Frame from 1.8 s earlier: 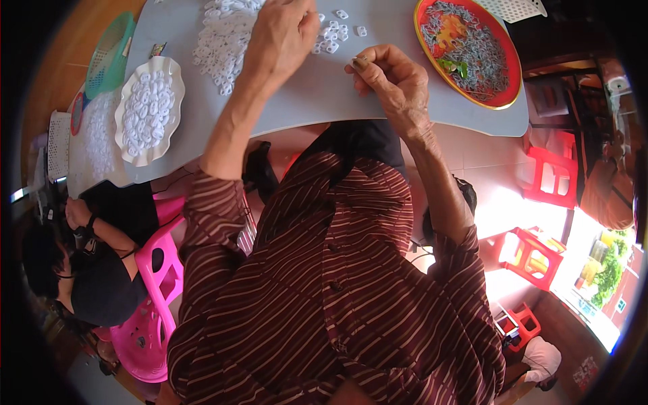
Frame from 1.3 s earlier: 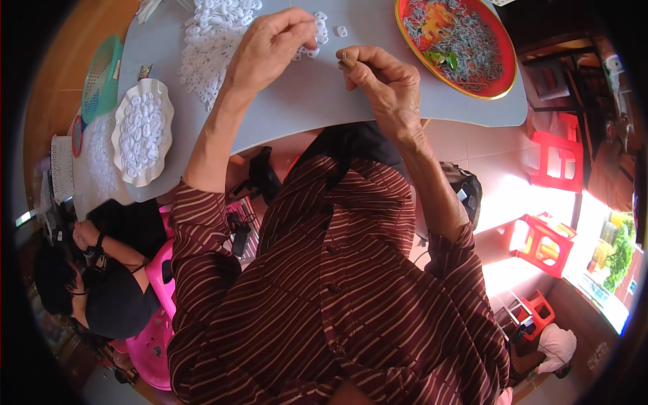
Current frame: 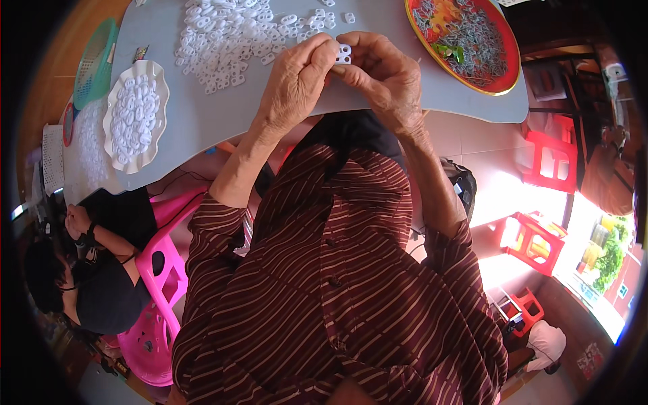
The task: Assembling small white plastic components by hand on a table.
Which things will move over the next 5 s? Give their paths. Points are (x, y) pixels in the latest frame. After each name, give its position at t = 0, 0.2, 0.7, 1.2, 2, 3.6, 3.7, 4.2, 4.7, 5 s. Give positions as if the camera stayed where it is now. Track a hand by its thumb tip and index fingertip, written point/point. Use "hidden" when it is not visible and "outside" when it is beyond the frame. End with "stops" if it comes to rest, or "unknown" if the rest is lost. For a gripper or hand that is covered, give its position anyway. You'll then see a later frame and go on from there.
small white plastic insert: hidden hidden hidden hidden hidden (321, 35) (317, 40) (331, 59) (334, 61) (335, 62)
left hand: (334, 44)/(334, 51) (333, 46)/(332, 53) (333, 48)/(330, 57) (336, 52)/(332, 62) (314, 53)/(326, 64) (326, 41)/(332, 41) (316, 46)/(322, 46) (324, 58)/(330, 56) (327, 60)/(333, 59) (330, 61)/(332, 59)
right hand: (339, 69)/(341, 44) (337, 70)/(342, 49) (333, 70)/(345, 53) (338, 68)/(347, 59) outside (339, 37)/(336, 33) (330, 39)/(329, 39) (439, 1)/outside outside (449, 5)/(448, 2)

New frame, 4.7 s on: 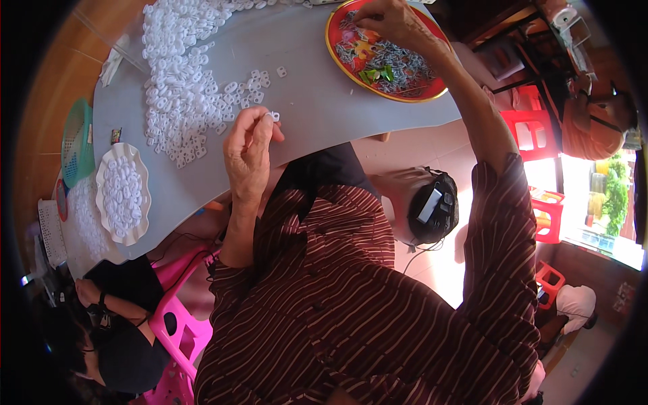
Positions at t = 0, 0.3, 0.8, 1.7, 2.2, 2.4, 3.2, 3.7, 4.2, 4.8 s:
right hand: (364, 21)/(360, 15) (372, 24)/(371, 21) (360, 34)/(356, 30) (375, 27)/(366, 23) (379, 25)/(373, 16) (378, 27)/(373, 22) (300, 66)/(296, 64) (311, 57)/(302, 58) (300, 69)/(303, 66) (309, 66)/(305, 64)

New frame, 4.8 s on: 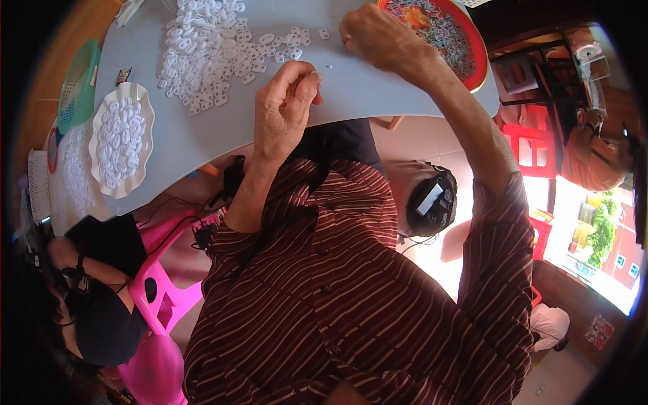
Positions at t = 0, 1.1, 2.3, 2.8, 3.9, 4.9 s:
small white plastic insert: hidden (321, 77) (323, 77) (327, 84) (323, 77) (338, 64)
left hand: (318, 76)/(315, 79) (316, 74)/(317, 79) (318, 76)/(319, 80) (324, 80)/(325, 86) (322, 81)/(323, 83) (270, 14)/(271, 11)
right hand: (353, 36)/(348, 34) (331, 66)/(323, 49) (332, 68)/(327, 51) (330, 73)/(327, 73) (325, 71)/(327, 73) (335, 67)/(331, 67)

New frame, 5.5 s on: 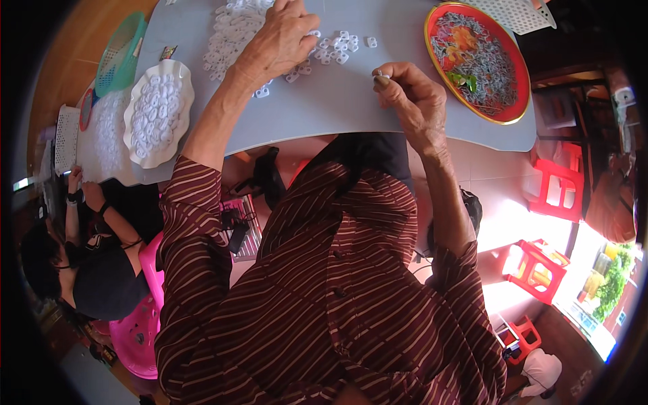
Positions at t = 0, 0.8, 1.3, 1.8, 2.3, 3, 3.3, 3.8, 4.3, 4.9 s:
small white plastic insert: (383, 77) (394, 67) (385, 70) (387, 64) (384, 69) (383, 70) (381, 69) (381, 73) (379, 79) (382, 81)
white oval plastic shell: hidden (381, 47) (382, 54) (383, 50) (384, 59) (383, 60) (383, 61) (382, 65) (380, 71) (380, 78)
left hand: (311, 37)/(318, 26) (380, 60)/(383, 40) (376, 46)/(384, 33) (387, 51)/(396, 33) (375, 61)/(372, 62) (376, 55)/(371, 59) (376, 58)/(372, 61) (371, 60)/(369, 64) (369, 65)/(369, 63) (374, 67)/(363, 77)
right hand: (381, 82)/(377, 78) (396, 69)/(392, 62) (387, 72)/(391, 61) (387, 73)/(394, 57) (387, 73)/(393, 56) (385, 77)/(393, 58) (384, 75)/(390, 58) (381, 80)/(390, 59) (370, 87)/(379, 65) (374, 87)/(383, 78)

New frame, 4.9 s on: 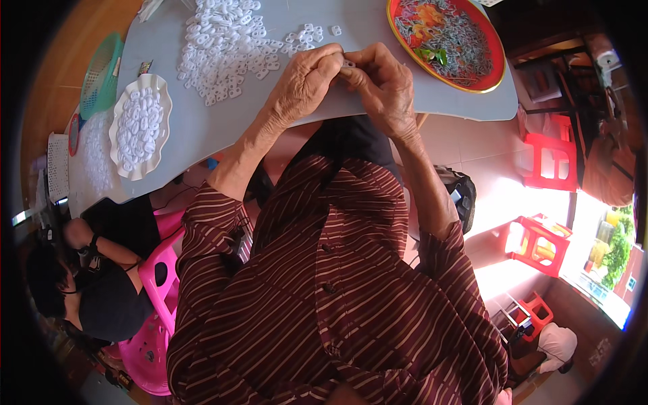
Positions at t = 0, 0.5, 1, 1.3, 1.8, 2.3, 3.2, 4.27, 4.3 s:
small white plastic insert: (348, 65) (347, 41) hidden hidden hidden hidden hidden hidden hidden
white oval plastic shell: (346, 62) (344, 39) hidden hidden hidden hidden hidden hidden hidden
small white plastic insert: (336, 30) (336, 30) (336, 30) (336, 30) (336, 30) (336, 30) (319, 42) (328, 55) (327, 55)
left hand: (338, 52)/(330, 64) (330, 38)/(334, 54) (300, 47)/(320, 59) (307, 53)/(324, 62) (299, 49)/(313, 45) (303, 50)/(314, 54) (319, 51)/(325, 57) (324, 60)/(327, 61) (324, 59)/(326, 61)
right hand: (341, 72)/(350, 62) (354, 40)/(352, 36) outside (253, 38)/(242, 30) (326, 0)/outside (347, 31)/(348, 23) (332, 50)/(330, 44) (428, 26)/(428, 24) (428, 25)/(427, 23)

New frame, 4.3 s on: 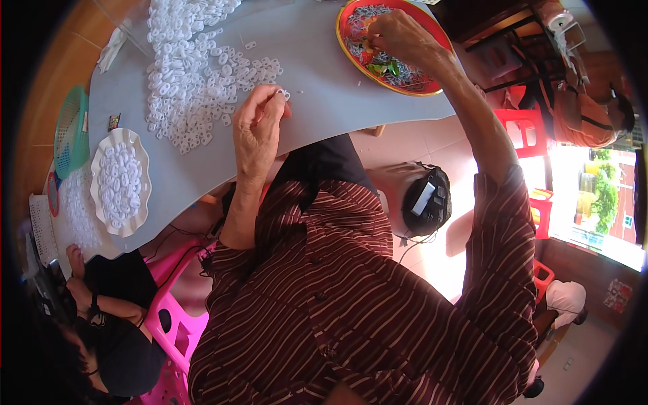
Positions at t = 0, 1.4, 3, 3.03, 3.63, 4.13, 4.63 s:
small white plastic insert: (283, 94) (278, 99) (266, 97) (266, 95) (284, 91) (291, 83) (288, 89)
left hand: (281, 95)/(283, 95) (285, 95)/(286, 102) (282, 96)/(285, 95) (280, 96)/(282, 94) (219, 58)/(214, 61) (266, 87)/(266, 79) (269, 71)/(273, 67)
right hand: (374, 37)/(373, 35) (294, 85)/(290, 76) (292, 89)/(292, 91) (293, 87)/(293, 90) (293, 91)/(293, 91) (306, 77)/(301, 79) (300, 82)/(297, 78)

